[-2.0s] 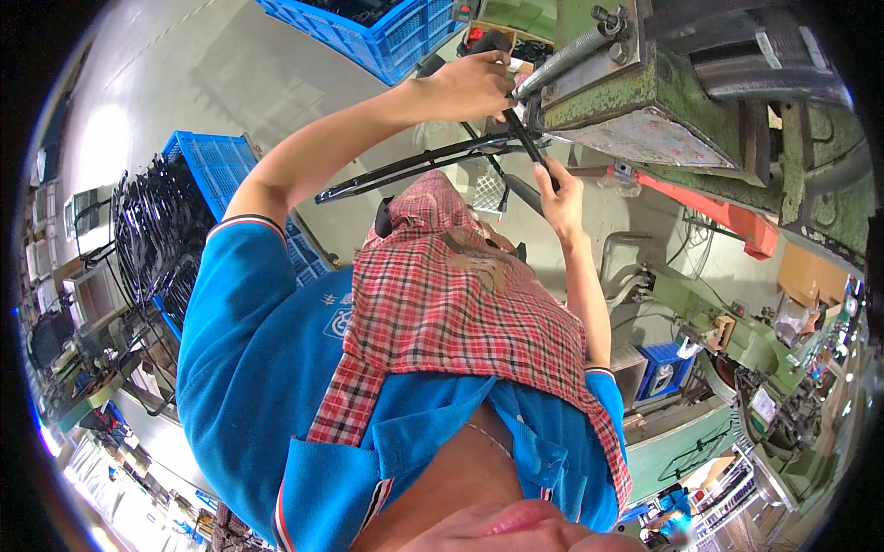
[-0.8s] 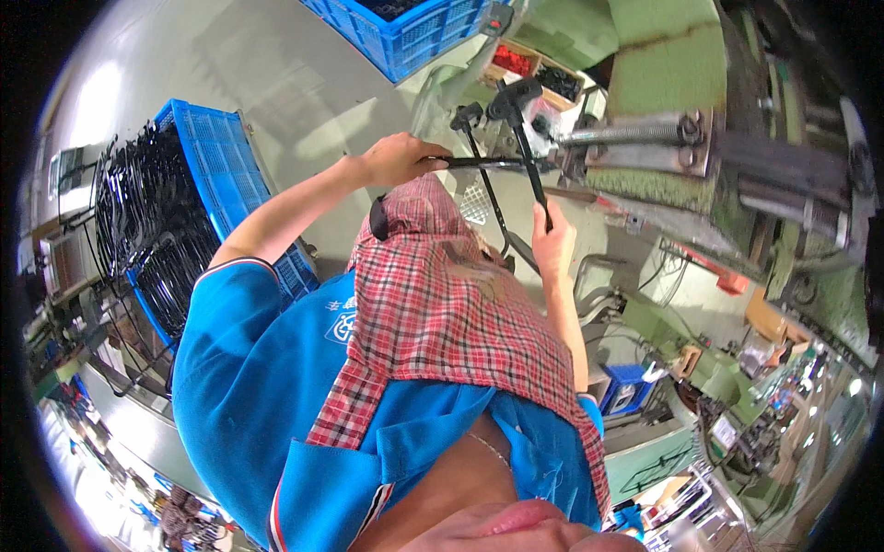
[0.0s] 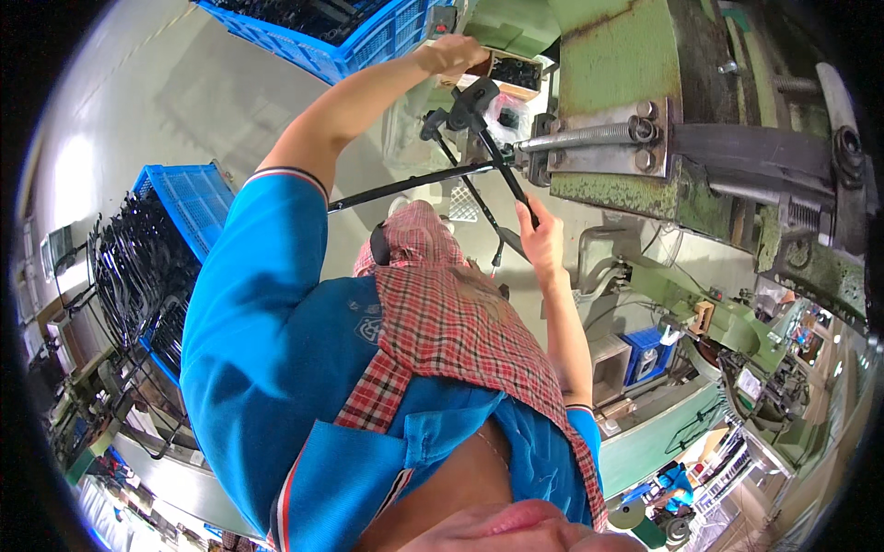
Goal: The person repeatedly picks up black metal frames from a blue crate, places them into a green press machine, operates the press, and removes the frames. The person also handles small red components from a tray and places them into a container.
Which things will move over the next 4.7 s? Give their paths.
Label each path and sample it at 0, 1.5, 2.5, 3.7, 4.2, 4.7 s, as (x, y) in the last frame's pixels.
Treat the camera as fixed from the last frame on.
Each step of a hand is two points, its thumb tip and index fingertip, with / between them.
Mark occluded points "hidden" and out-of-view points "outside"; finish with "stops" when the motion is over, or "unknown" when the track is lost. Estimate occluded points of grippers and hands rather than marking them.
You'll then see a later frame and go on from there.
black folding tube frame assembly: (477, 168) (479, 171) (488, 164) (656, 349) (664, 330) (686, 329)
left hand: (471, 61)/(478, 57) (408, 189)/(413, 171) (408, 192)/(412, 174) (642, 292)/(633, 295) (682, 328)/(691, 333) (696, 323)/(700, 323)
right hand: (520, 205)/(525, 197) (522, 204)/(526, 197) (529, 209)/(533, 200) (676, 386)/(675, 387) (659, 347)/(665, 351) (685, 349)/(690, 352)

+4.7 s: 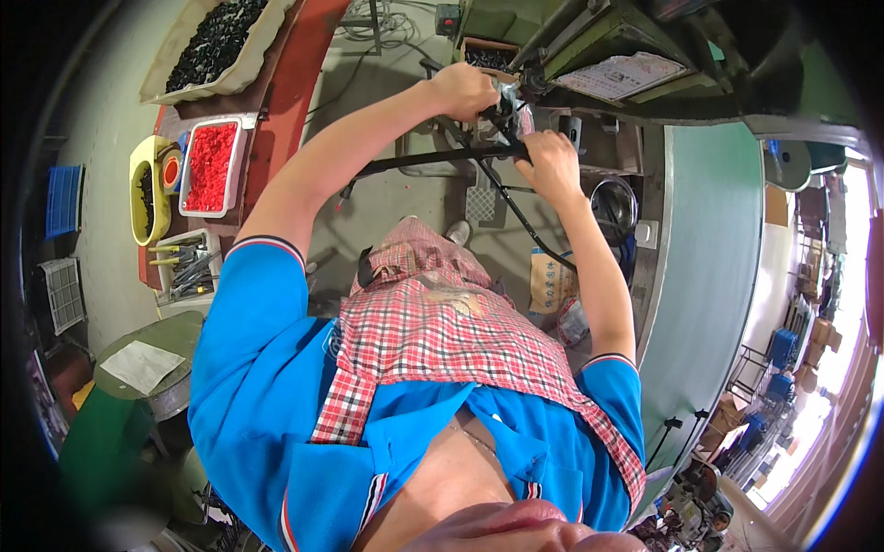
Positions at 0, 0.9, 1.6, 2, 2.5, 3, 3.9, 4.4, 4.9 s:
black folding tube frame assembly: (477, 155) (478, 151) (500, 163) (499, 160) (486, 154) (479, 145) (487, 135) (488, 120) (485, 123)
left hand: (474, 114)/(476, 102) (471, 114)/(473, 106) (505, 73)/(508, 73) (506, 72)/(510, 70) (506, 59)/(506, 55) (518, 122)/(503, 115) (465, 128)/(499, 107) (462, 113)/(499, 108) (441, 133)/(442, 118)
right hand: (518, 160)/(528, 147) (522, 147)/(522, 128) (528, 162)/(529, 143) (523, 161)/(525, 145) (520, 156)/(517, 134) (517, 145)/(521, 128) (513, 134)/(520, 113) (516, 123)/(516, 107) (543, 158)/(550, 138)

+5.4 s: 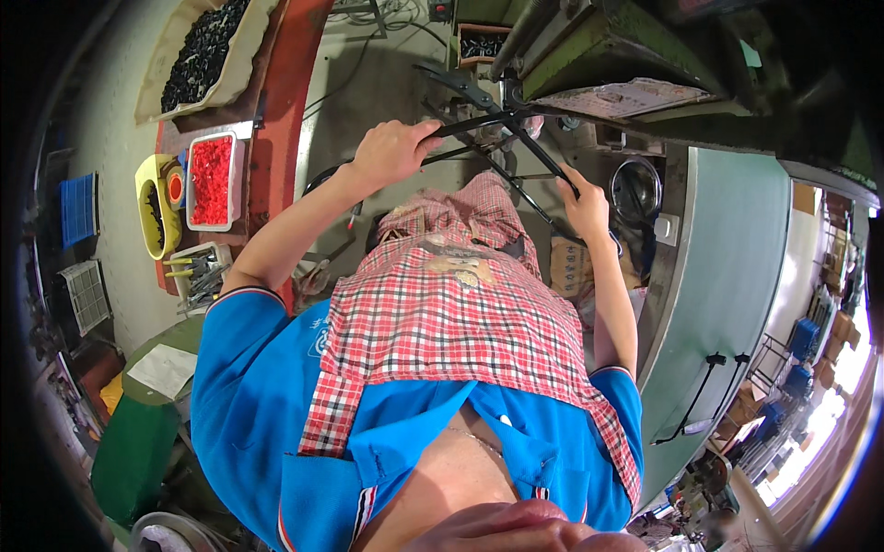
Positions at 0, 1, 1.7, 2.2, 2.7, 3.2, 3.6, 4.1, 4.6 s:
black folding tube frame assembly: (490, 121) (524, 167) (807, 339) (743, 169) stops
left hand: (437, 142)/(435, 127) (430, 193)/(426, 174) (789, 222)/(809, 221) (477, 224)/(479, 209) (395, 246)/(393, 242) (412, 231)/(414, 234) (420, 221)/(417, 221) (474, 171)/(468, 169) (336, 328)/(340, 327)
right hand: (560, 181)/(563, 166) (556, 236)/(561, 217) (773, 363)/(787, 362) (550, 151)/(548, 140) (507, 118)/(510, 113) (517, 119)/(523, 118) (518, 124)/(516, 128) (501, 155)/(490, 166) (519, 111)/(526, 107)

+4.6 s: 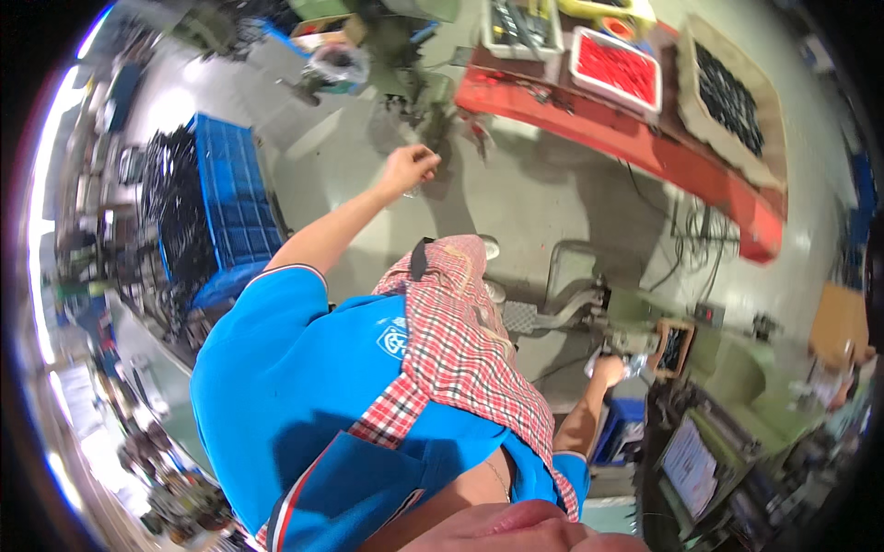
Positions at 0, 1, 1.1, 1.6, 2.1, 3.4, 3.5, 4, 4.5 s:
black U-shaped handle tube with plastic end brackets: outside outside outside outside outside (363, 309) (352, 250) (278, 219) (258, 199)
left hand: (439, 151)/(437, 154) (270, 72)/(271, 80) (285, 81)/(283, 91) (423, 167)/(427, 159) (483, 254)/(487, 251) (284, 274)/(289, 270) (272, 280)/(277, 276) (205, 265)/(208, 264) (184, 271)/(183, 266)
right hand: (604, 356)/(607, 363) (638, 382)/(641, 376) (639, 385)/(639, 378) (618, 358)/(627, 360) (455, 508)/(460, 522) (344, 365)/(361, 378) (343, 308)/(360, 309) (272, 235)/(281, 240) (246, 214)/(251, 220)

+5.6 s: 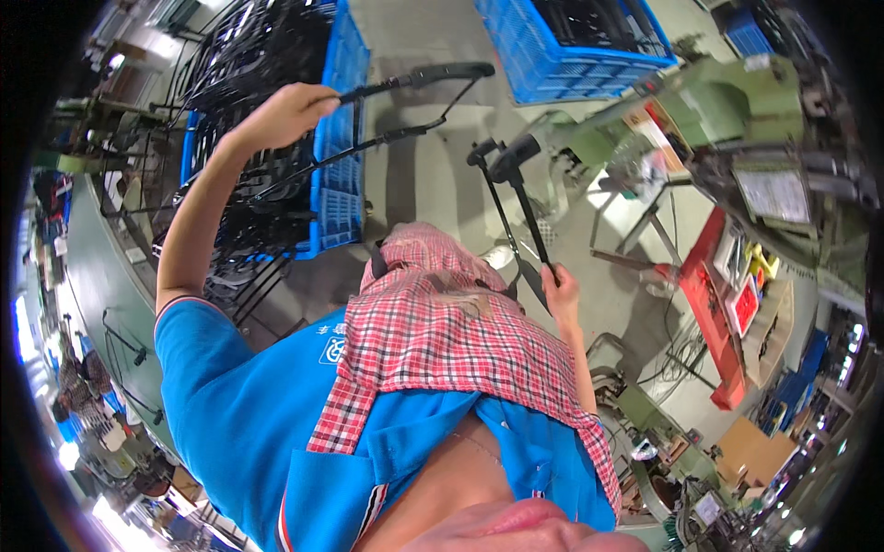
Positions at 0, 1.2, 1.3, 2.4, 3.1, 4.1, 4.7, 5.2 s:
black U-shaped handle tube with plastic end brackets: (526, 221) (563, 246) (567, 250) (631, 179) (616, 194) (614, 185) (620, 196) (615, 186)
black curved tube frame with crossbars: (380, 110) (541, 147) (541, 153) (589, 134) (578, 161) (580, 166) (579, 163) (577, 160)
left hand: (338, 104)/(337, 104) (512, 128)/(512, 136) (514, 133)/(514, 139) (628, 166)/(629, 160) (626, 155)/(620, 148) (675, 142)/(679, 142) (651, 189)/(650, 178) (617, 160)/(627, 151)
right hand: (544, 268)/(545, 279) (600, 287)/(603, 294) (599, 283)/(601, 291) (648, 207)/(669, 193) (630, 211)/(634, 221) (629, 212)/(648, 196) (631, 208)/(649, 194) (633, 218)/(638, 212)

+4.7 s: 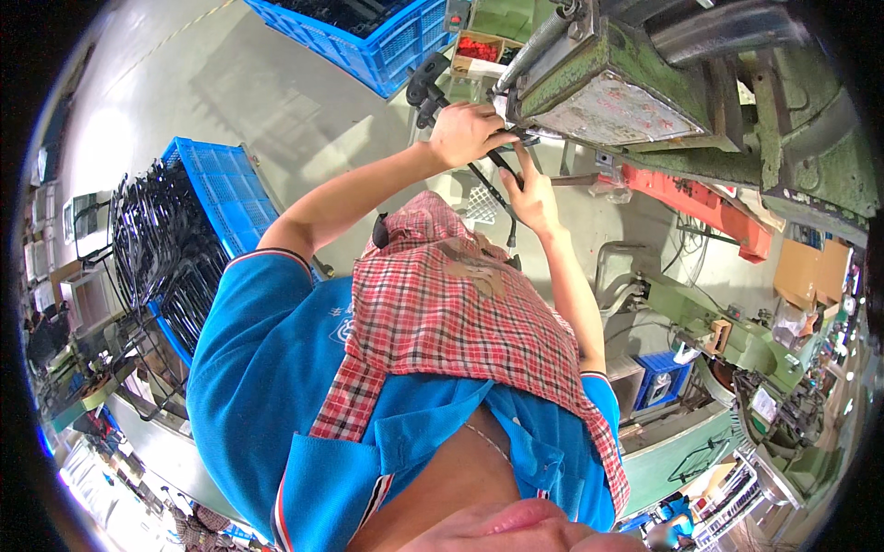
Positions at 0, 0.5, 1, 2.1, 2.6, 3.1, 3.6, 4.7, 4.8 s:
black U-shaped handle tube with plastic end brackets: (495, 159) (484, 152) (513, 154) (513, 151) (508, 150) (507, 146) (516, 159) stops
black curved tube frame with crossbars: (423, 167) (416, 168) (416, 169) (418, 170) (420, 172) (411, 174) (409, 186) (427, 161) (427, 160)
left hand: (510, 141)/(505, 127) (456, 137)/(463, 117) (492, 132)/(489, 112) (441, 94)/(440, 88) (474, 50)/(475, 51) (470, 105)/(469, 97) (508, 151)/(503, 126) (410, 171)/(417, 158) (411, 169)/(419, 157)
right hand: (504, 173)/(519, 141) (510, 183)/(516, 169) (532, 188)/(533, 179) (538, 196)/(541, 188) (531, 199)/(536, 191) (530, 194)/(534, 190) (530, 192)/(534, 186) (538, 195)/(541, 188) (538, 196)/(542, 190)

